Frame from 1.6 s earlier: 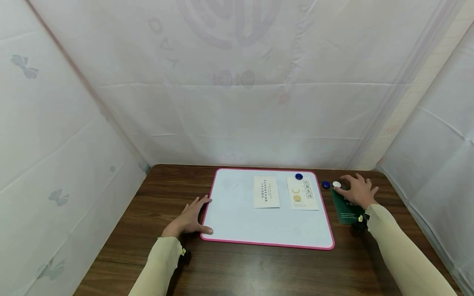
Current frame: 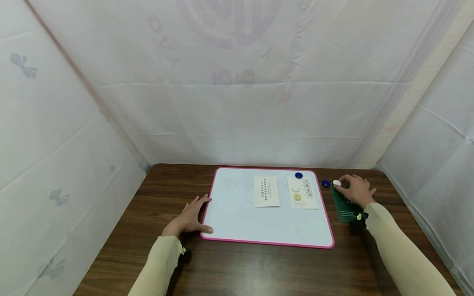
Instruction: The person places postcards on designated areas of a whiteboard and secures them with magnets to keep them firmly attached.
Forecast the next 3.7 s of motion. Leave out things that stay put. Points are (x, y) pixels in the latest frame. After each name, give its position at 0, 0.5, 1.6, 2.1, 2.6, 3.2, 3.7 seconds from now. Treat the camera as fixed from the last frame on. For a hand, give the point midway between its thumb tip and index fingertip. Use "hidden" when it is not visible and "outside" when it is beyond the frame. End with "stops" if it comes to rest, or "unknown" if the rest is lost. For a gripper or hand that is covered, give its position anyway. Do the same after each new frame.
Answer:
round white magnet: (337, 183) (338, 181) (330, 176) (322, 173) (314, 172) (305, 171) (302, 171)
right hand: (334, 184) (334, 182) (327, 178) (318, 175) (310, 174) (301, 173) (298, 173)

